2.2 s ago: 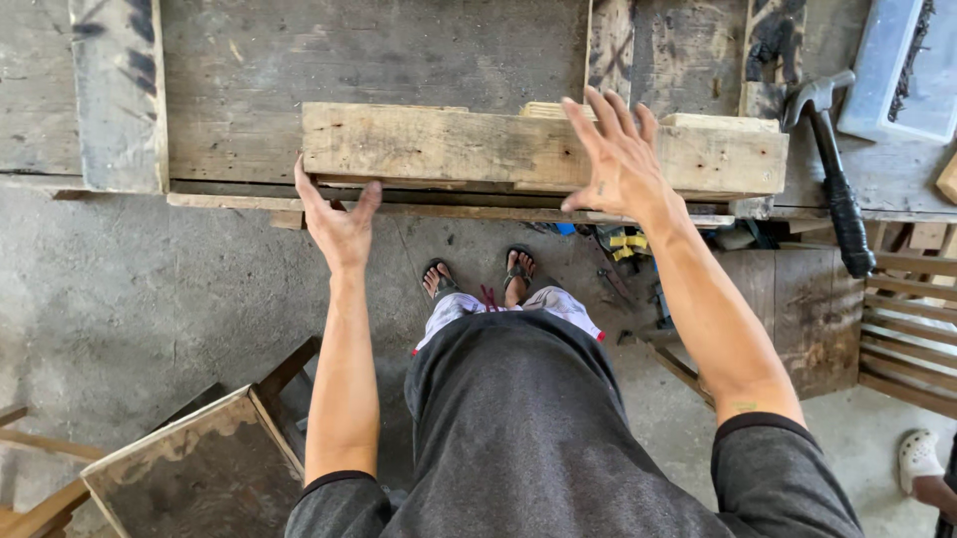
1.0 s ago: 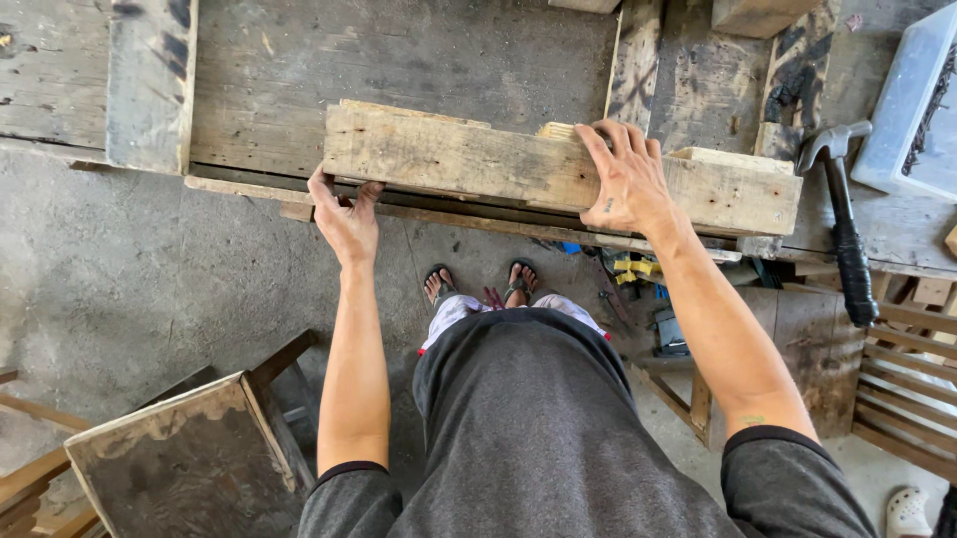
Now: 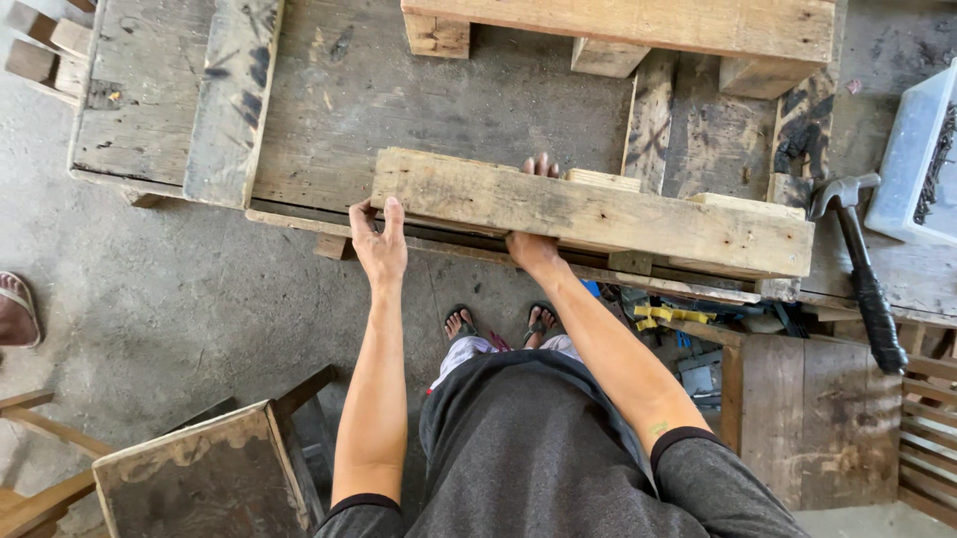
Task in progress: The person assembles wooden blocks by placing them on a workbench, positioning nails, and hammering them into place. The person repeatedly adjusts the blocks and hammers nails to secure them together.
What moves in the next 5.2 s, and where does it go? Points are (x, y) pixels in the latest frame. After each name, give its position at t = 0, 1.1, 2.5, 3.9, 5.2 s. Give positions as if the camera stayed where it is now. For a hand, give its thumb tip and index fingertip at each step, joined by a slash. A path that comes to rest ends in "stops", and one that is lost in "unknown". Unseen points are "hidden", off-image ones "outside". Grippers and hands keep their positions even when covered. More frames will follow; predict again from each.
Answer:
long weathered wooden plank with blocks: (592, 215) (602, 214) (607, 216) (603, 213) (560, 204)
left hand: (394, 184)/(378, 187) (394, 184)/(376, 184) (392, 186)/(373, 183) (410, 205)/(373, 174) (436, 202)/(402, 191)
right hand: (509, 203)/(529, 136) (514, 199)/(534, 141) (498, 226)/(506, 203) (493, 230)/(478, 146) (495, 229)/(494, 144)

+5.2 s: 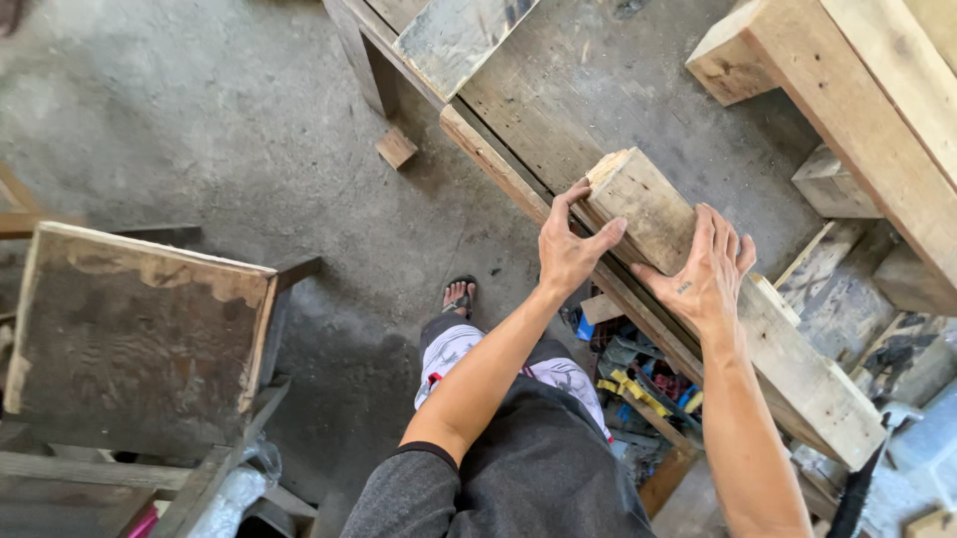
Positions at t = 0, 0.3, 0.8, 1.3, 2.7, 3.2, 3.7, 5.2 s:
long weathered wooden plank with blocks: (734, 303) (736, 301) (732, 300) (727, 300) (724, 306) (728, 305) (728, 305) (745, 323)
left hand: (623, 224)/(584, 186) (631, 232)/(590, 195) (633, 241)/(596, 204) (619, 236)/(590, 203) (611, 232)/(580, 200) (618, 234)/(579, 197) (584, 216)/(585, 199) (594, 192)/(594, 182)
right hand: (635, 273)/(701, 206) (640, 266)/(700, 205) (642, 269)/(703, 212) (644, 294)/(699, 215) (636, 296)/(683, 215) (632, 287)/(689, 212) (636, 282)/(685, 214) (623, 272)/(672, 204)

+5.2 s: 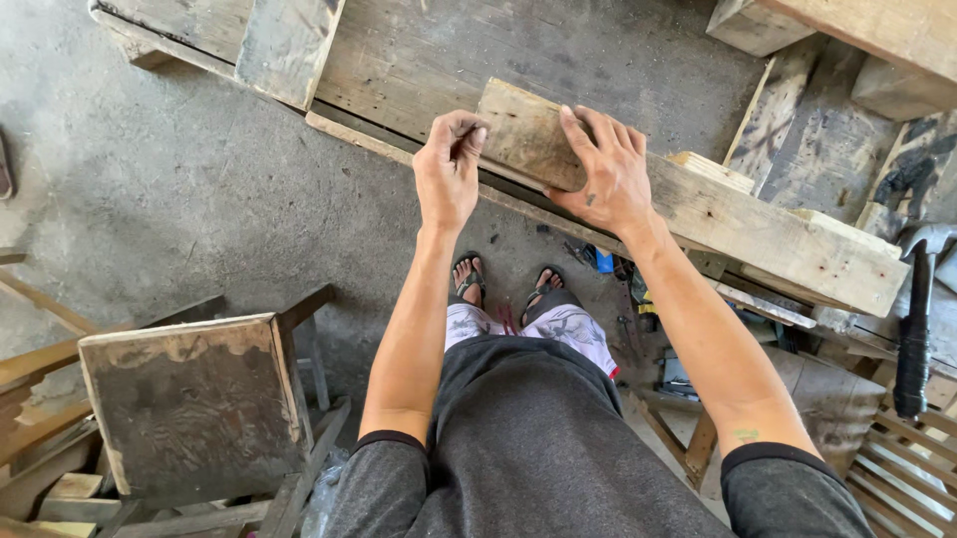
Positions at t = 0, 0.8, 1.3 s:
claw hammer with black handle: (917, 318) (917, 318) (915, 294)
left hand: (481, 131)/(475, 121) (456, 132)/(453, 130) (460, 127)/(454, 121)
right hand: (553, 197)/(565, 110) (538, 212)/(595, 117) (891, 298)/(917, 311)

